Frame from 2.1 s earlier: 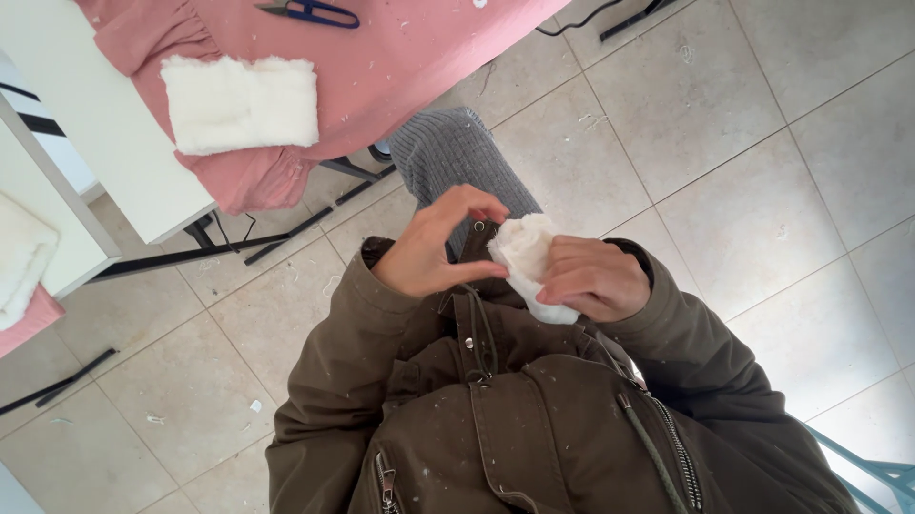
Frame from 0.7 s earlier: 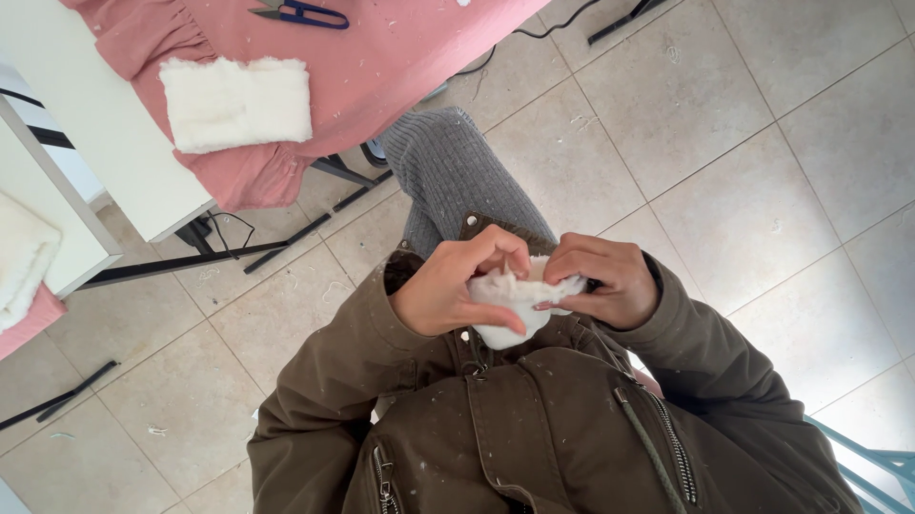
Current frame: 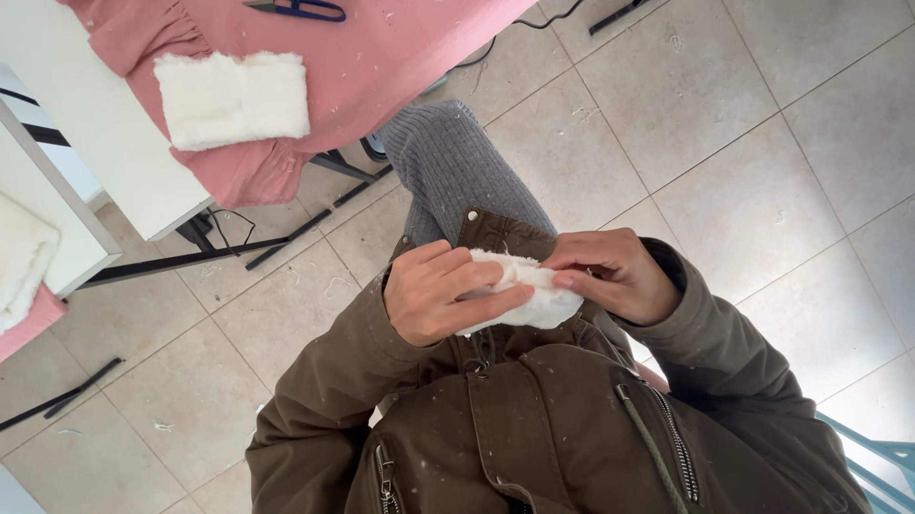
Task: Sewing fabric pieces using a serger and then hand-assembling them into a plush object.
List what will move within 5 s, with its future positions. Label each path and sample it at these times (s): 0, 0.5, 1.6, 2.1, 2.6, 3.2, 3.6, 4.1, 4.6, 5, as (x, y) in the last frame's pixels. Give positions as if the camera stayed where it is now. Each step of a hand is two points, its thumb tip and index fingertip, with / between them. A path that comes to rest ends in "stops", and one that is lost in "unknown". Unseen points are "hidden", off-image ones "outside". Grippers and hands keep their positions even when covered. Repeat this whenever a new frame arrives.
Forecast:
white fleece cuff: (523, 293) (517, 300) (507, 287) (504, 305) (509, 339) (511, 324) (500, 294) (505, 293) (504, 280) (504, 285)
left hand: (497, 301)/(525, 290) (506, 330)/(501, 294) (496, 303)/(489, 262) (466, 283)/(479, 296) (456, 362)/(434, 342) (466, 336)/(488, 323) (471, 347)/(452, 324) (485, 327)/(472, 296) (476, 304)/(481, 287) (467, 300)/(488, 286)
right hand: (559, 275)/(546, 271) (521, 288)/(525, 287) (536, 294)/(525, 272) (559, 310)/(533, 299) (550, 285)/(539, 279) (594, 280)/(577, 288) (541, 310)/(535, 276) (550, 309)/(545, 307) (545, 284)/(541, 268) (538, 297)/(522, 265)

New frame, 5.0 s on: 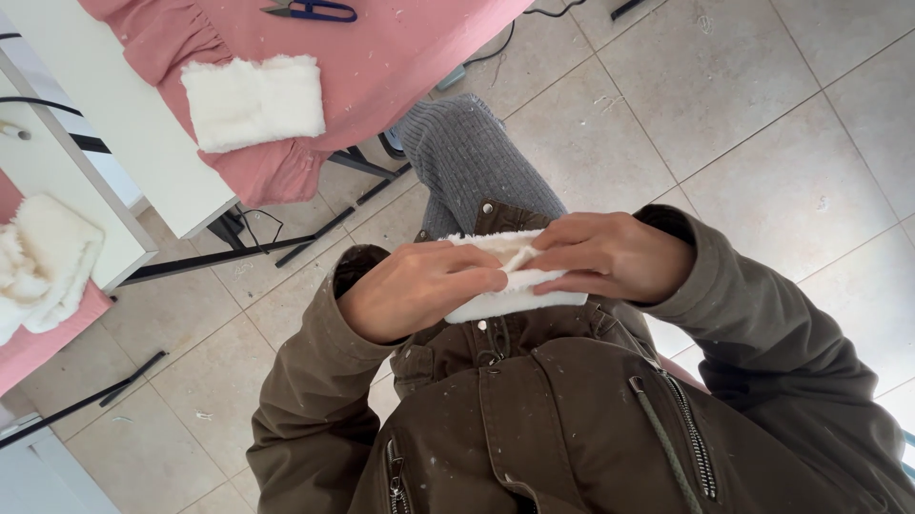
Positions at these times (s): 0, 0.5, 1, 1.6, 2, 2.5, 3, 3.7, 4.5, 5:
white fleece cuff: (515, 278) (510, 289) (508, 307) (511, 312) (503, 317) (509, 309) (512, 330) (518, 296) (572, 334) outside
left hand: (477, 294)/(498, 280) (487, 299)/(486, 264) (492, 335)/(492, 307) (501, 329)/(504, 315) (491, 318)/(499, 303) (492, 289)/(502, 275) (502, 340)/(510, 319) (495, 345)/(487, 306) (521, 341)/(532, 318) unknown
right hand: (551, 290)/(533, 258) (553, 301)/(527, 269) (541, 305)/(523, 247) (534, 310)/(531, 277) (545, 309)/(540, 291) (552, 304)/(545, 283) (563, 345)/(576, 321) (576, 336)/(578, 316) (632, 371)/(613, 342) outside

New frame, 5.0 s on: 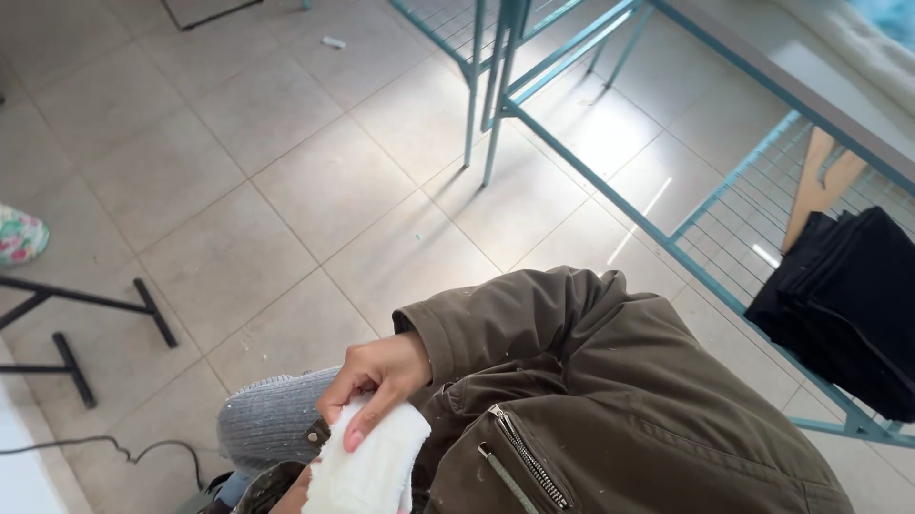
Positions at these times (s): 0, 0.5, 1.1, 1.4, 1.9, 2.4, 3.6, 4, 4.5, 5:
white fleece cuff: (366, 463) (445, 491) (440, 385) (435, 303) (442, 269) (483, 262) (539, 190) (556, 186) (567, 263) (570, 270)
blue and white fleece garment: hidden hidden hidden (705, 29) outside (711, 121) (679, 103) (696, 79) (699, 147) (679, 164)
right hand: (353, 446)/(359, 443) (410, 440)/(379, 429) (386, 333)/(366, 326) (540, 84)/(535, 44) (639, 51)/(648, 30) (713, 132)/(713, 89) (596, 234)/(590, 182) (639, 191)/(658, 152) (594, 283)/(585, 262) (579, 285)/(577, 262)

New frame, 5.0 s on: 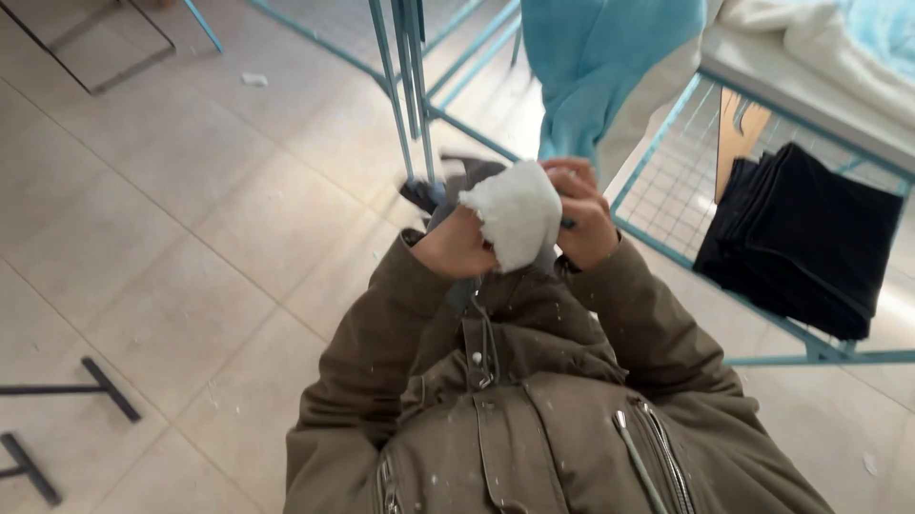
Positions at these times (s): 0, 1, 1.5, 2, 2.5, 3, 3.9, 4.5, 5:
white fleece cuff: (515, 214) (515, 224) (525, 241) (536, 255) (535, 246) (528, 221) (524, 224) (526, 230) (524, 208)
blue and white fleece garment: (608, 74) (590, 99) (581, 114) (576, 131) (579, 122) (580, 112) (578, 119) (575, 121) (576, 108)
left hand: (517, 244)/(533, 205) (496, 236)/(497, 229) (511, 249)/(520, 240) (524, 219)/(514, 216) (541, 200)/(535, 201) (523, 197)/(525, 182) (517, 212)/(531, 194) (517, 213)/(524, 197) (507, 206)/(512, 187)
right hand: (527, 229)/(522, 204) (537, 233)/(532, 223) (539, 243)/(528, 245) (558, 249)/(545, 254) (552, 235)/(540, 242) (530, 217)/(517, 238) (518, 215)/(507, 236) (514, 218)/(503, 236) (537, 190)/(521, 207)

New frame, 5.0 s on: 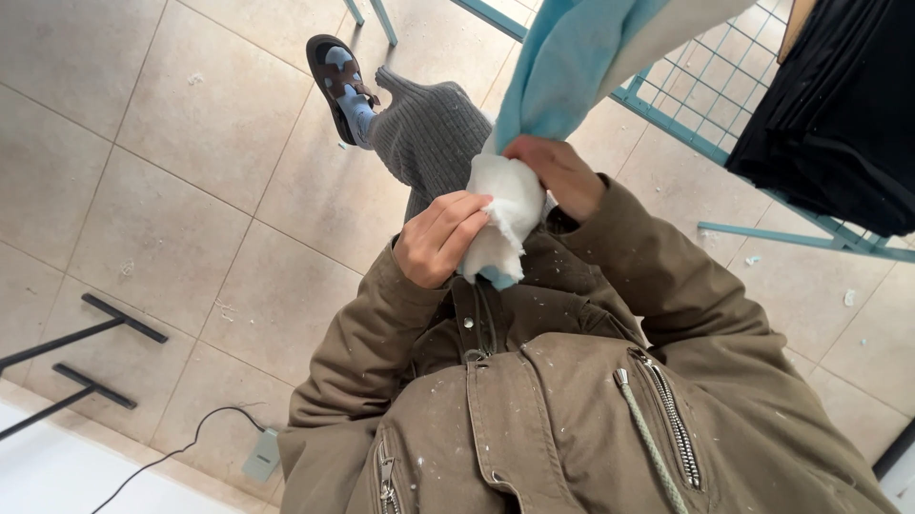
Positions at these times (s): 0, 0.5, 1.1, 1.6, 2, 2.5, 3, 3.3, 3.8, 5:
white fleece cuff: (503, 200) (517, 169) (508, 174) (480, 186) (488, 175) (443, 185) (448, 198) (442, 196) (449, 213) (337, 291)
blue and white fleece garment: (583, 60) (606, 54) (602, 59) (604, 55) (606, 54) (595, 61) (598, 56) (602, 66) (595, 71) (557, 119)
left hand: (478, 224)/(481, 205) (499, 266)/(478, 249) (453, 204)/(448, 189) (455, 189)/(451, 180) (452, 185)/(476, 180) (396, 160)/(432, 145) (376, 194)/(428, 166) (465, 225)/(450, 184) (427, 197)/(432, 203) (339, 274)/(349, 253)
right hand: (523, 148)/(501, 167) (522, 151)/(506, 163) (511, 156)/(496, 168) (481, 200)/(471, 190) (479, 189)/(482, 167) (486, 228)/(483, 200) (510, 191)/(499, 174) (503, 195)/(496, 169) (488, 204)/(478, 188) (542, 238)/(519, 242)

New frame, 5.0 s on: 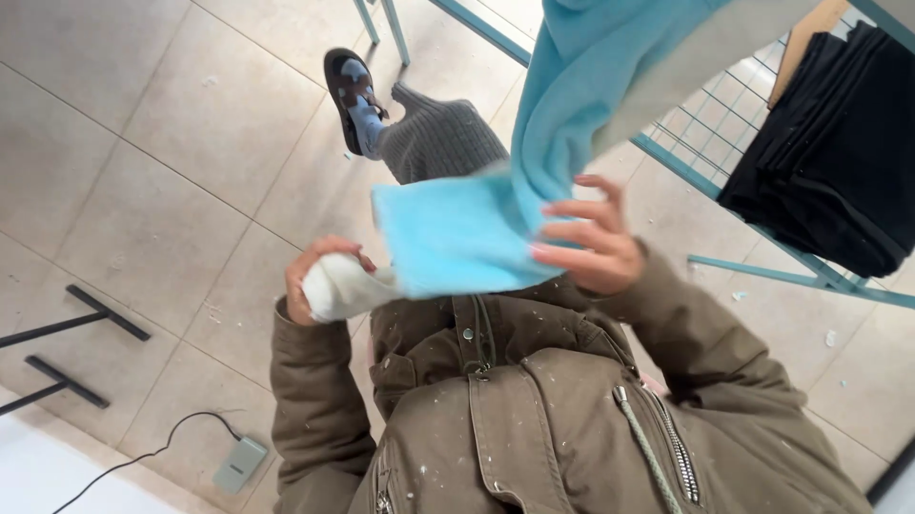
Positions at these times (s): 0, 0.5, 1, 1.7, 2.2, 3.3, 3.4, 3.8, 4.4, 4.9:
white fleece cuff: (340, 286) (474, 269) (410, 256) (460, 221) (481, 248) (594, 242) (595, 244) (568, 253) (562, 219) (579, 193)
blue and white fleece garment: (579, 114) (571, 113) (554, 138) (629, 148) (614, 133) stops
left hand: (344, 269)/(355, 249) (470, 272)/(507, 239) (439, 239)/(465, 199) (411, 201)/(496, 135) (488, 235)/(519, 194) (540, 239)/(553, 225) (550, 247)/(561, 226) (541, 272)/(572, 258) (558, 240)/(560, 231) (566, 238)/(562, 214)
right hand: (545, 244)/(524, 245) (550, 179)/(561, 148) (606, 236)/(551, 171) (673, 250)/(661, 189) (577, 270)/(597, 221) (614, 239)/(581, 211) (616, 239)/(583, 211) (603, 214)/(565, 216) (594, 230)/(609, 221) (573, 242)/(611, 231)

